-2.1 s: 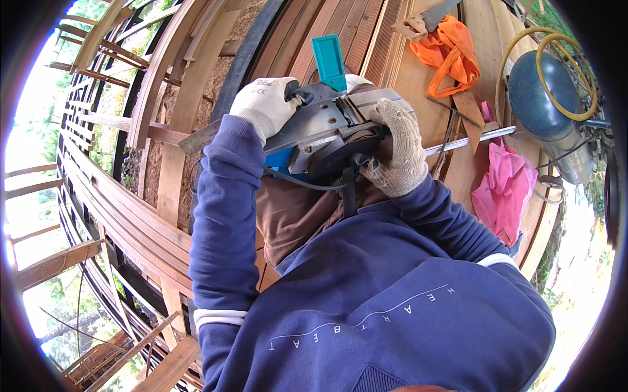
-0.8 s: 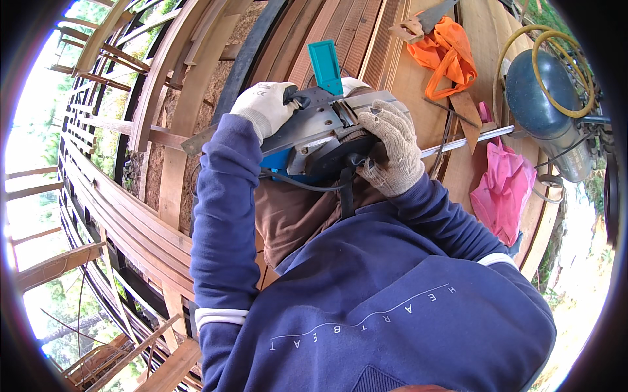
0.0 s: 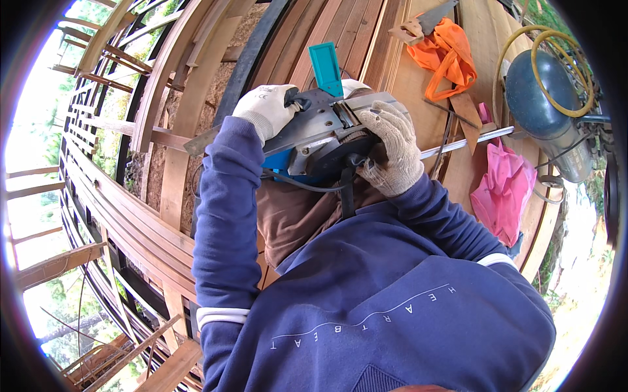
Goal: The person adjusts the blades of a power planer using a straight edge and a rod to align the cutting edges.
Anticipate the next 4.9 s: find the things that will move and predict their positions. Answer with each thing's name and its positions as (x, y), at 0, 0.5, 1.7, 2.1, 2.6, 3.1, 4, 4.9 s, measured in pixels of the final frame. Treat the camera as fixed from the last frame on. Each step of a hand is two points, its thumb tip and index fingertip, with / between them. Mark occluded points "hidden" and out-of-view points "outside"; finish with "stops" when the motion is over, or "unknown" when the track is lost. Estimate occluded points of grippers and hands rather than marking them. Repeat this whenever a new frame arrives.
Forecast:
blue and silver power planer: (327, 134) (324, 137) (319, 146) stops
metal straight edge square with teal handle: (298, 104) (289, 100) (288, 118) (290, 119) (292, 120) (291, 123) (292, 123) (299, 119)
rusty T-shaped wrench rod: (446, 137) (446, 137) (446, 137) (446, 137) (446, 137) (446, 137) (456, 134) (390, 48)
left hand: (299, 106)/(293, 98) (289, 101)/(281, 90) (284, 132)/(274, 117) (284, 132)/(275, 119) (288, 136)/(277, 121) (284, 137)/(275, 120) (286, 138)/(276, 123) (289, 131)/(282, 120)
right hand: (359, 157)/(367, 116) (364, 166)/(370, 122) (382, 187)/(369, 154) (378, 184)/(372, 150) (378, 115)/(358, 85) (466, 111)/(462, 97) (476, 111)/(469, 103) (426, 62)/(386, 21)

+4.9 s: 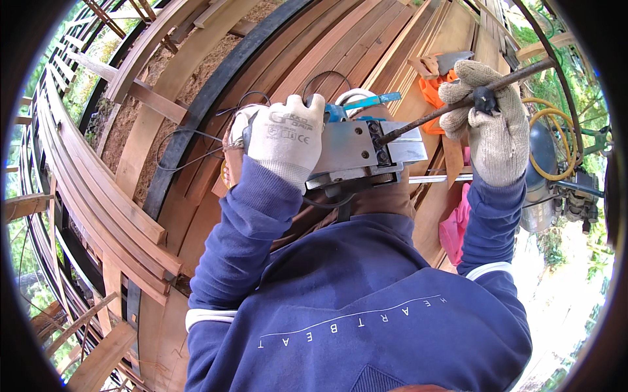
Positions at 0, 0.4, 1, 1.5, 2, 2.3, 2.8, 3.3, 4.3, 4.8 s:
rusty T-shaped wrench rod: (476, 96) (470, 91) (466, 89) (464, 86) (460, 74) (457, 72) (455, 71) (453, 69) (476, 95) (473, 99)
right hand: (478, 112)/(462, 67) (471, 107)/(454, 64) (463, 106)/(449, 65) (460, 103)/(450, 63) (462, 91)/(447, 49) (458, 89)/(442, 49) (457, 88)/(438, 46) (455, 79)/(439, 48) (482, 96)/(464, 63) (473, 110)/(463, 72)

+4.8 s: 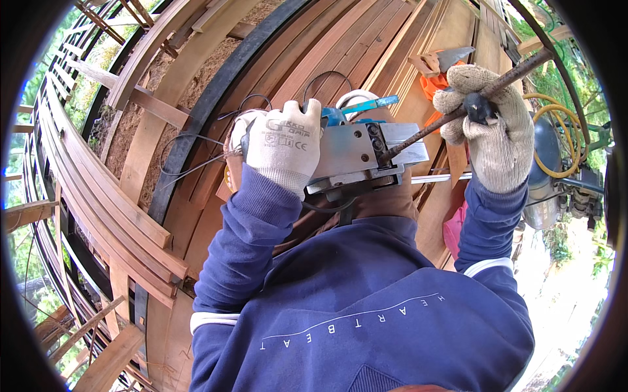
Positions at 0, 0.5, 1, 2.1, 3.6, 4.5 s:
metal straight edge square with teal handle: (325, 116) (324, 116) (324, 115) (318, 117) (307, 114) (321, 102)
rusty T-shaped wrench rod: (473, 102) (473, 102) (473, 106) (515, 120) (440, 183) (440, 183)
left hand: (313, 131)/(306, 113) (312, 130)/(305, 113) (313, 130)/(306, 113) (307, 129)/(301, 113) (304, 119)/(297, 106) (318, 104)/(316, 91)
right hand: (473, 112)/(462, 72) (474, 110)/(458, 70) (481, 117)/(465, 73) (512, 124)/(524, 78) (382, 200)/(388, 164) (383, 195)/(378, 161)

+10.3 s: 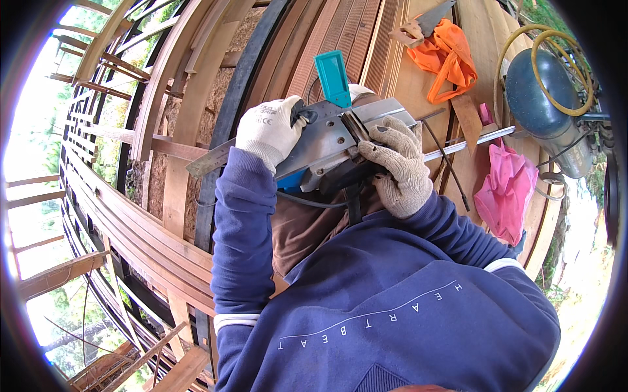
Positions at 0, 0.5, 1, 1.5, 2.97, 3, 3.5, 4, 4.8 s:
metal straight edge square with teal handle: (303, 115) (303, 115) (303, 115) (302, 114) (301, 127) (301, 126) (305, 128) (308, 127) (310, 127)
left hand: (301, 120)/(295, 102) (304, 118)/(297, 103) (303, 120)/(297, 104) (304, 118)/(297, 101) (298, 133)/(296, 116) (299, 133)/(296, 116) (308, 133)/(299, 115) (314, 131)/(304, 118) (316, 132)/(305, 121)
right hand: (385, 176)/(366, 149) (385, 176)/(366, 147) (385, 177)/(366, 147) (384, 173)/(365, 144) (381, 161)/(372, 127) (381, 161)/(372, 128) (381, 163)/(369, 131) (380, 162)/(370, 131) (381, 161)/(375, 129)

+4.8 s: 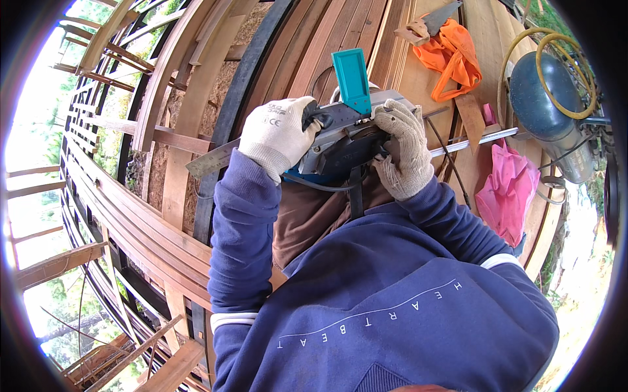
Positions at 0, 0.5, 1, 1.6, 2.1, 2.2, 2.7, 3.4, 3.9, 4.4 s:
blue and silver power planer: (338, 140) (327, 139) (330, 150) (334, 153) stops
metal straight edge square with teal handle: (314, 118) (296, 101) (299, 113) (305, 126) (312, 133) (310, 133) (309, 129) (313, 126) stops
rusty T-shaped wrench rod: (449, 156) (449, 156) (449, 156) (447, 154) (447, 153) (447, 151) (497, 73) (414, 55) (395, 55) (420, 53)
left hand: (319, 122)/(309, 111) (299, 105)/(291, 97) (297, 121)/(291, 107) (299, 138)/(295, 121) (303, 151)/(302, 125) (302, 150)/(301, 125) (302, 143)/(300, 121) (311, 136)/(305, 121) stops
right hand: (384, 154)/(379, 121) (388, 168)/(383, 138) (398, 185)/(390, 160) (388, 173)/(386, 137) (449, 170)/(451, 156) (450, 166)/(452, 153) (497, 79)/(484, 48) (393, 67)/(383, 52) (375, 76)/(358, 60) (404, 71)/(380, 49)

